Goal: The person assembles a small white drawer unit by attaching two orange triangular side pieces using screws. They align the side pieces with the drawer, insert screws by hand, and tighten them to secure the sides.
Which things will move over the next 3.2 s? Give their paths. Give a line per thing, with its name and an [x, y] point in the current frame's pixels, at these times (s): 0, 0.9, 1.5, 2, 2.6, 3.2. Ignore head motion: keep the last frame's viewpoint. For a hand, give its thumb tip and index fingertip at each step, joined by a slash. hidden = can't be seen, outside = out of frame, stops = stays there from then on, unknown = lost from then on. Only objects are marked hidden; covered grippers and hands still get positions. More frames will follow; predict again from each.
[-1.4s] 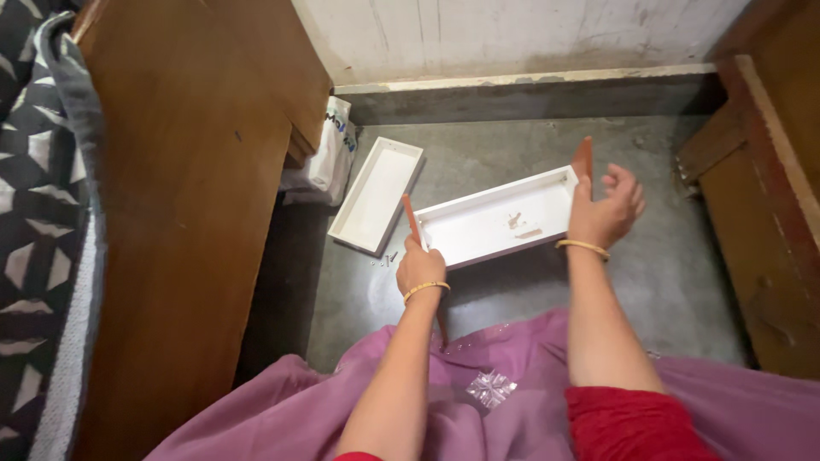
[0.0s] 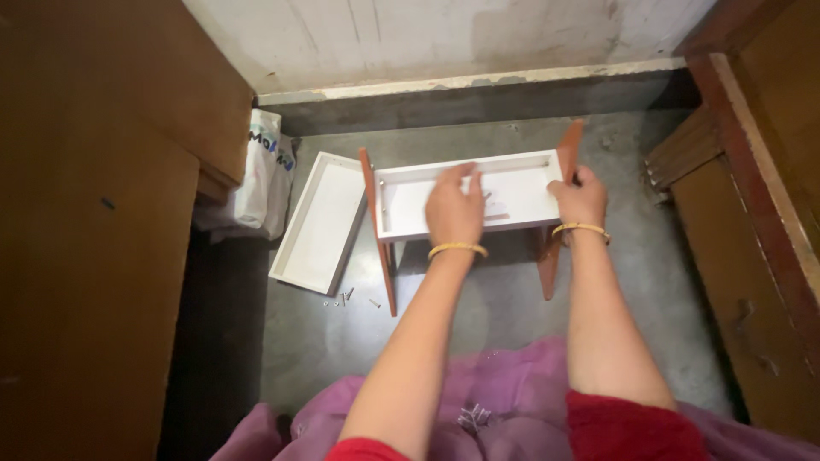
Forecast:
white drawer unit with orange side pieces: [471, 196] [464, 206] stops
left hand: [475, 175]/[470, 170] [548, 175]/[550, 179] [548, 178]/[549, 179] [546, 187]/[544, 182] [546, 191]/[547, 176] [548, 171]/[543, 182]

